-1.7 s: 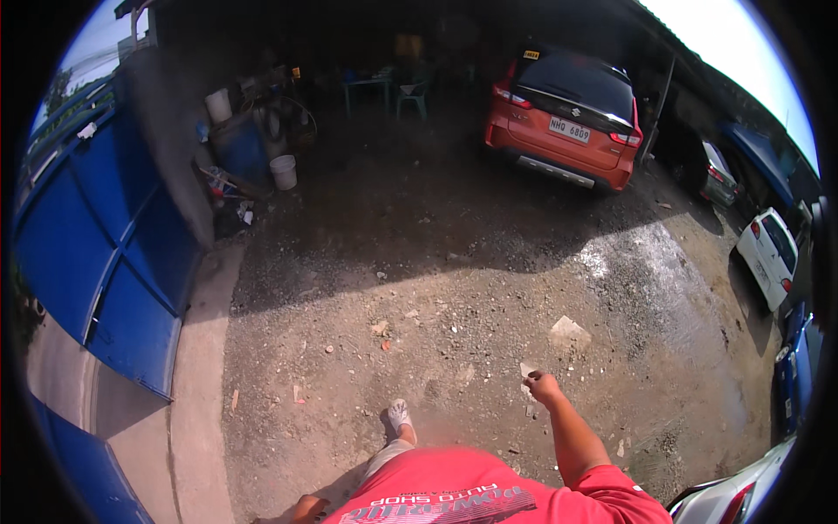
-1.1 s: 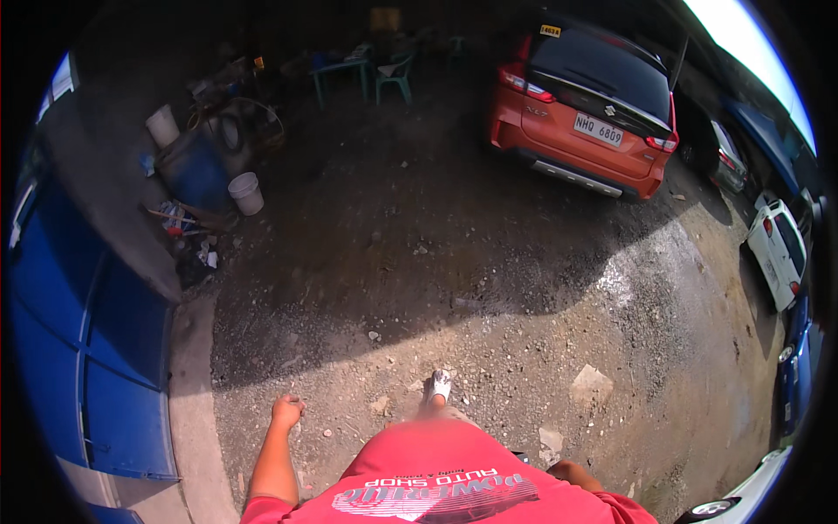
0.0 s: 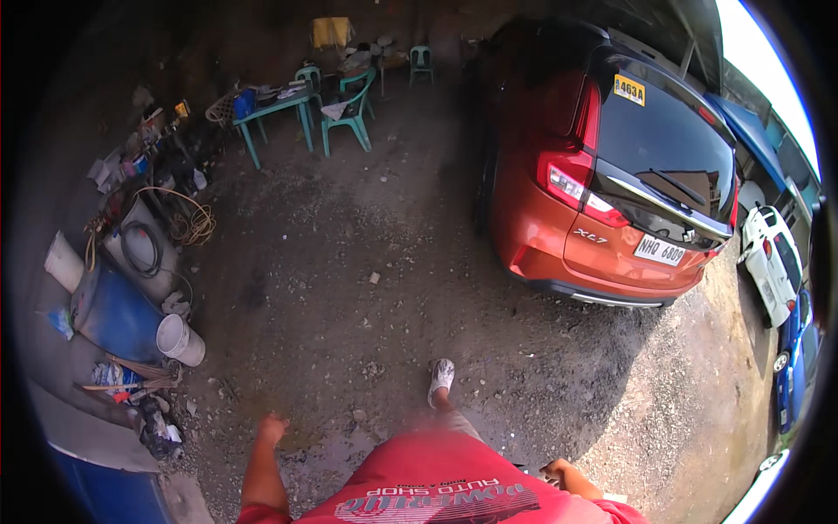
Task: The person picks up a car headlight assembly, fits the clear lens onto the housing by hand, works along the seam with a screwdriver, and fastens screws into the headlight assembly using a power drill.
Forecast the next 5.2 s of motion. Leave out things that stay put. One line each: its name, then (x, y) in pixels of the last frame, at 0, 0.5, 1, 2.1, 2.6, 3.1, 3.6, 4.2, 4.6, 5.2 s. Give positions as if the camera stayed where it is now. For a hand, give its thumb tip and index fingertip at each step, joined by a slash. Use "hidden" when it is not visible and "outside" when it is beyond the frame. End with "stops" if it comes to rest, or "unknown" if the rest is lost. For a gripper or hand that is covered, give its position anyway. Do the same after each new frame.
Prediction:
left hand: (291, 417)/(289, 419) (346, 344)/(346, 344) (309, 235)/(313, 236) (358, 134)/(355, 138) (364, 103)/(359, 106) (358, 94)/(356, 95) (360, 78)/(357, 79) (368, 56)/(369, 63) (353, 63)/(354, 70) (345, 78)/(344, 84)
right hand: (536, 472)/(538, 473) (480, 251)/(482, 251) (467, 236)/(473, 243) (446, 131)/(449, 136) (441, 107)/(444, 112) (421, 76)/(423, 78) (424, 77)/(426, 83) (372, 51)/(370, 58) (353, 59)/(353, 66) (331, 64)/(332, 69)

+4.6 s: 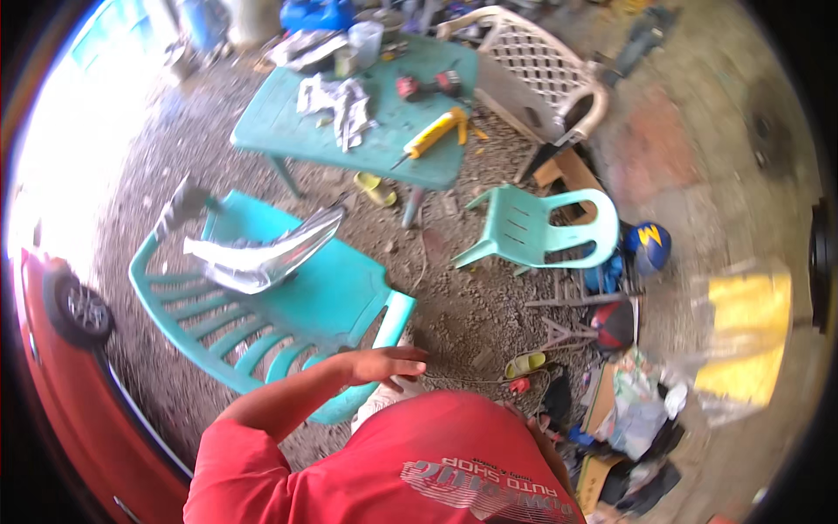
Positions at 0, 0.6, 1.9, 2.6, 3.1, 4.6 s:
car headlight assembly: (262, 257) (262, 257) (255, 261) (257, 245) (295, 230) (321, 264)
yellow caulking gun: (433, 134) (433, 134) (433, 134) (439, 133) (445, 120) (443, 44)
black mobile phone: hidden hidden (518, 180) (537, 118) stops
left hand: (424, 364)/(427, 357) (400, 298)/(374, 284) (351, 235)/(336, 233) (329, 235)/(316, 228) (377, 225)/(362, 216) (352, 204)/(350, 214)
right hand: (518, 385)/(499, 375) (554, 262)/(536, 271) (519, 177)/(522, 176) (453, 148)/(429, 129) (456, 121)/(434, 111) (469, 43)/(462, 28)

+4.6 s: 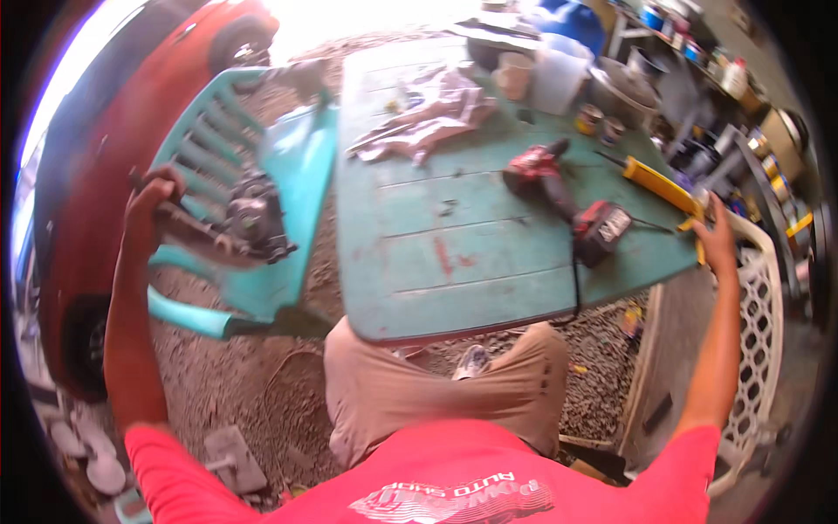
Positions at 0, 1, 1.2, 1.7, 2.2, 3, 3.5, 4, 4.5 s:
car headlight assembly: (236, 225) (279, 452) (272, 457) (445, 439) (463, 435) (420, 411) (394, 406) (395, 410) (405, 407)
left hand: (166, 189)/(174, 198) outside/(222, 514) (537, 523)/(468, 492) (410, 477)/(401, 394) (460, 434)/(420, 417) (461, 419)/(445, 385) (465, 412)/(440, 398) (436, 424)/(423, 397) (450, 421)/(428, 401)
right hand: (695, 222)/(706, 191) (407, 501)/(355, 425) (441, 515)/(393, 446) (526, 465)/(520, 399) (594, 402)/(606, 372) (612, 359)/(640, 329) (499, 404)/(518, 363) (487, 415)/(500, 391) (470, 414)/(481, 393)

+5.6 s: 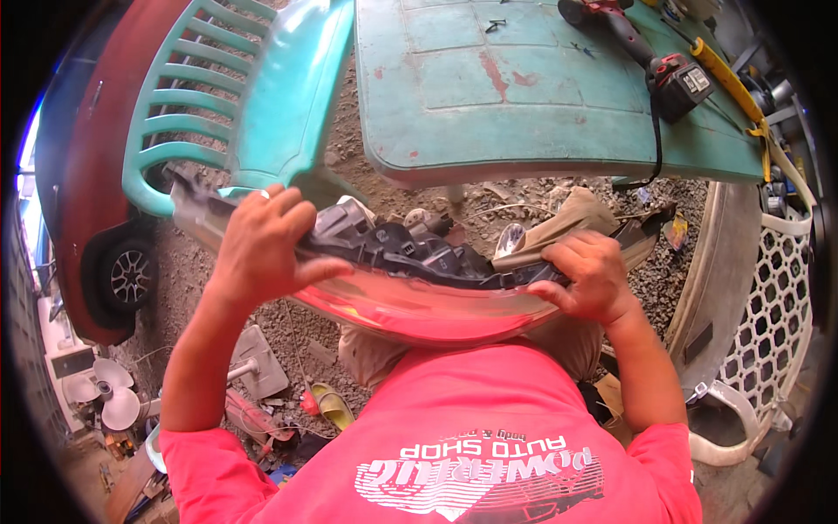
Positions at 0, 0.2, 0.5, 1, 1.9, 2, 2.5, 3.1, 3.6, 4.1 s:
car headlight assembly: (412, 278) (431, 283) (462, 272) (475, 272) (487, 267) (489, 267) (488, 263) (475, 263) (453, 258) (447, 259)
left hand: (342, 266)/(299, 227) (367, 281)/(316, 243) (403, 261)/(360, 223) (437, 260)/(424, 207) (501, 274)/(501, 223) (513, 283)/(510, 233) (536, 275)/(515, 256) (531, 285)/(520, 255) (419, 275)/(409, 198) (438, 288)/(419, 210)
right hand: (530, 289)/(551, 258) (555, 275)/(576, 261) (566, 275)/(582, 252) (540, 281)/(551, 242) (543, 279)/(560, 235) (543, 280)/(562, 235) (555, 277)/(564, 241) (551, 284)/(559, 251) (544, 291)/(561, 252) (471, 309)/(482, 229)

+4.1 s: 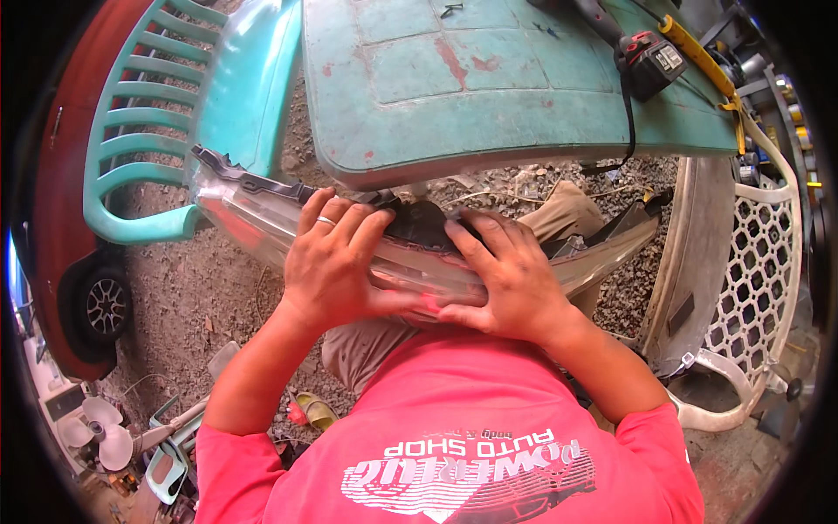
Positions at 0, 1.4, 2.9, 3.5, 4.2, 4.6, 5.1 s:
car headlight assembly: (419, 262) (367, 272) (363, 265) (426, 260) (451, 264) (458, 268) (459, 266)
left hand: (412, 293)/(385, 214) (295, 258)/(280, 199) (318, 297)/(286, 195) (420, 328)/(409, 222) (439, 329)/(427, 216) (441, 330)/(444, 232) (435, 333)/(438, 234)
right hand: (449, 311)/(453, 227) (449, 306)/(464, 224) (411, 301)/(427, 196) (450, 337)/(493, 228) (489, 301)/(525, 238) (491, 296)/(526, 246) (532, 269)/(561, 222)

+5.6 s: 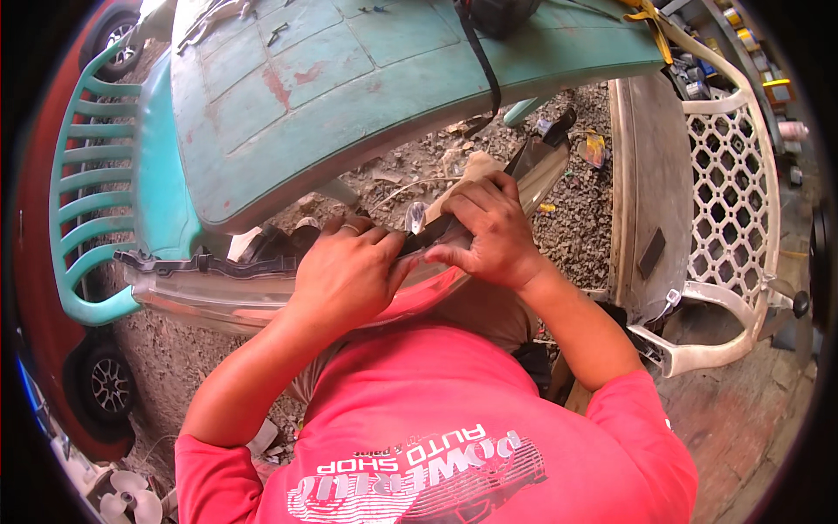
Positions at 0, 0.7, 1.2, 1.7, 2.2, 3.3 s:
car headlight assembly: (354, 275) (358, 281) (333, 274) (326, 263) (322, 260) (341, 265)
red-handled screwdriver: (593, 9) (593, 9) (593, 9) (593, 9) (593, 9) (623, 152)
left hand: (409, 267)/(392, 246) (414, 265)/(397, 250) (428, 254)/(402, 248) (429, 248)/(398, 246) (435, 245)/(409, 237) (427, 265)/(404, 234)
right hand: (429, 259)/(448, 207) (432, 265)/(452, 211) (452, 257)/(448, 203) (523, 67)/(529, 38) (562, 23)/outside (651, 150)/(659, 132)

